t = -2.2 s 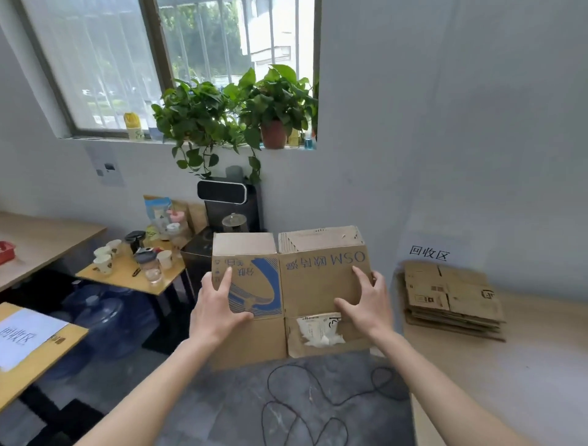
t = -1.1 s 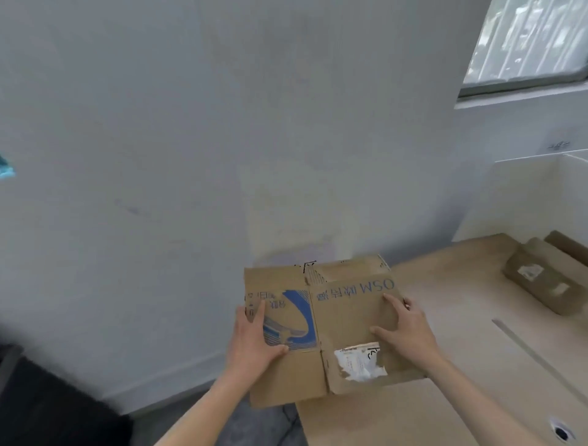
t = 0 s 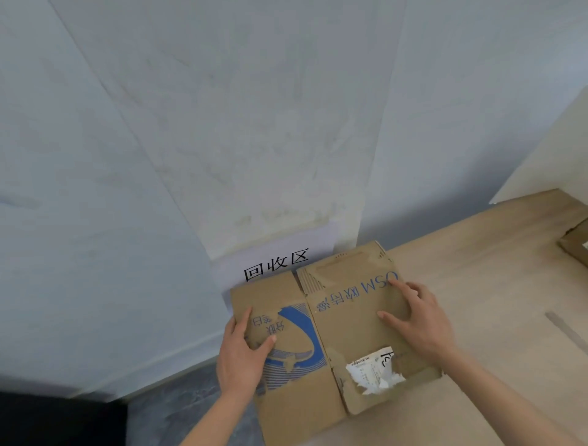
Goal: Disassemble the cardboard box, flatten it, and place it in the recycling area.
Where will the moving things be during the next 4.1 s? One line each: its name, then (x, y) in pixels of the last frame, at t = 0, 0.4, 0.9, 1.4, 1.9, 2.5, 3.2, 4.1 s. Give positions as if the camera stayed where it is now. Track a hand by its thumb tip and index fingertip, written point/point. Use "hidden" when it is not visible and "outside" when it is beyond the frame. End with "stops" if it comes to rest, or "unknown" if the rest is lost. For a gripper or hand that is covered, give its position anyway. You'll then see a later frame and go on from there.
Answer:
flattened cardboard box with blue print: (326, 338) (325, 346) (320, 344) (324, 338) (317, 330) stops
left hand: (275, 334)/(248, 304) (280, 336)/(262, 311) (313, 363)/(284, 316) (318, 390)/(298, 342) outside unknown
right hand: (380, 312)/(390, 277) (371, 321)/(381, 290) (350, 336)/(380, 296) (358, 383)/(374, 339) outside unknown

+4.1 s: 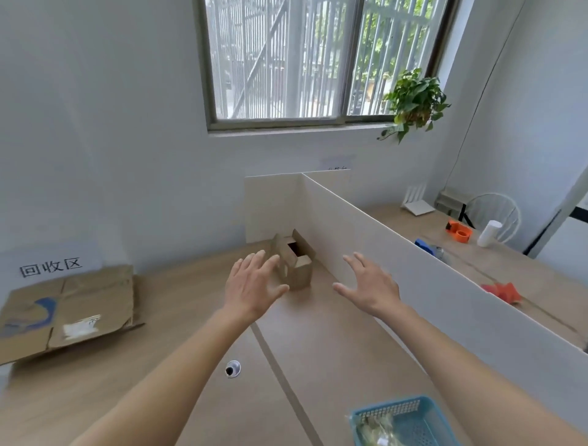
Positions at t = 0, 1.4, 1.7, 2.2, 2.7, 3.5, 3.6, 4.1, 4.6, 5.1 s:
small brown cardboard box: (293, 261) (281, 291) (273, 295) (251, 288) (233, 339) outside outside outside outside outside
left hand: (288, 282)/(276, 252) (274, 312)/(262, 295) (267, 322)/(256, 292) (241, 365)/(222, 303) (214, 382)/(172, 359) outside/(229, 445) outside/(248, 443) outside outside outside
right hand: (335, 281)/(346, 252) (297, 296)/(300, 279) (300, 298)/(300, 274) (292, 311)/(293, 268) (267, 374)/(271, 322) outside outside outside outside outside

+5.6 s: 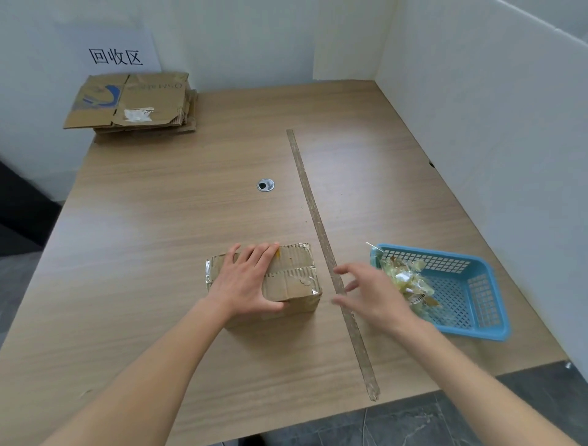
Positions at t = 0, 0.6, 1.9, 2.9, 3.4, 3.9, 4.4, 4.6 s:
strip of clear packing tape: (294, 272) (294, 272) (294, 272) (305, 260) (304, 275) (309, 254) (294, 248) (299, 243)
right hand: (331, 297)/(333, 270) (309, 294)/(311, 283) (319, 283)/(310, 279) (307, 236)/(302, 237) (325, 286)/(309, 264) (316, 241)/(316, 240) (294, 231)/(286, 231) (300, 236)/(288, 231)

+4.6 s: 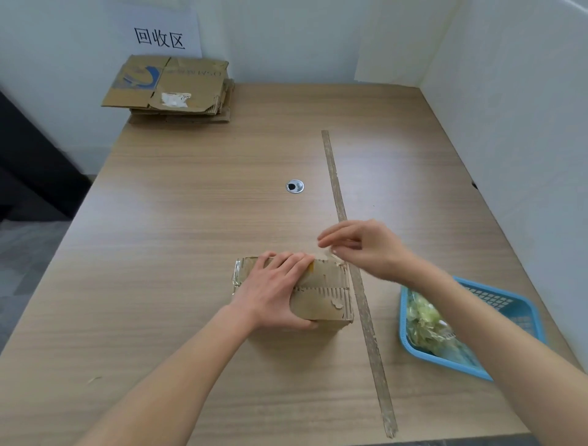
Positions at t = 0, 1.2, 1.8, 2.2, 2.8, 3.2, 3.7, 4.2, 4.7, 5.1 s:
small brown cardboard box: (299, 294) (304, 294) (300, 284) (316, 276) (328, 301) (338, 295) (321, 302) (315, 301) stops
strip of clear packing tape: (333, 258) (310, 264) (303, 274) (314, 256) (332, 275) (356, 267) (406, 290) (390, 300) stops
left hand: (317, 325)/(312, 255) (319, 329)/(321, 251) (270, 286)/(264, 253) (314, 297)/(291, 256) (317, 291)/(313, 279) (337, 343)/(320, 269) (289, 334)/(304, 264) (277, 324)/(304, 260) (343, 333)/(336, 268) (344, 333)/(338, 268)
right hand: (334, 251)/(322, 245) (319, 251)/(317, 252) (310, 302)/(334, 310) (328, 259)/(343, 265) (338, 295)/(326, 274) (367, 267)/(359, 265) (432, 290)/(427, 284) (496, 241)/(502, 226) (370, 339)/(364, 317) (364, 330)/(372, 321)

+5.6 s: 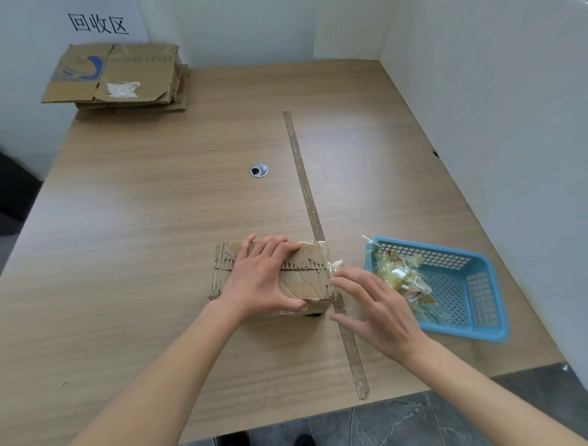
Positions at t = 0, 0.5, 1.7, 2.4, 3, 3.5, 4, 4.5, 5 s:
strip of clear packing tape: (334, 269) (335, 271) (325, 278) (332, 266) (332, 295) (342, 279) (334, 284) (337, 281) (338, 282)
right hand: (333, 317)/(335, 278) (333, 299)/(335, 295) (327, 302)/(319, 276) (336, 264)/(343, 253) (334, 271)/(333, 276) (342, 267)/(349, 255) (334, 308)/(336, 289) (334, 301)/(346, 295) (350, 271)/(348, 254)

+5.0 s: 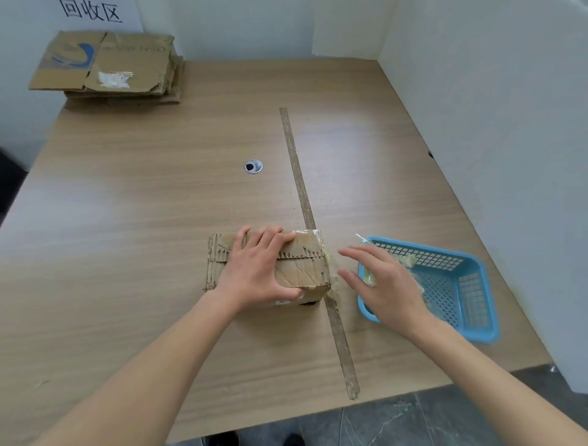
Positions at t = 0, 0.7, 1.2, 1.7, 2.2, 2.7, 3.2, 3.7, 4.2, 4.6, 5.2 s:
small brown cardboard box: (270, 267) (273, 270) (275, 267) (273, 267) (275, 268) (274, 268) (275, 270) (274, 270) (275, 261) (272, 223) (250, 216)
strip of clear packing tape: (332, 280) (323, 208) (386, 256) (389, 275) (389, 274) (394, 270) (394, 270) hidden hidden hidden hidden
left hand: (304, 293)/(291, 234) (306, 302)/(298, 242) (305, 299)/(299, 240) (305, 299)/(299, 241) (305, 299)/(299, 240) (305, 300)/(299, 241) (305, 300)/(300, 241) (259, 254)/(212, 204) (251, 247)/(211, 214) (196, 197)/(208, 186) (171, 167)/(194, 180)
right hand: (343, 270)/(342, 252) (331, 203)/(332, 199) (410, 267)/(407, 256) (399, 302)/(404, 293) (407, 292)/(401, 264) (427, 255)/(419, 240) (305, 289)/(306, 254) (314, 233)/(319, 217) (289, 240)/(333, 221) (337, 212)/(324, 183) (324, 158)/(305, 178)

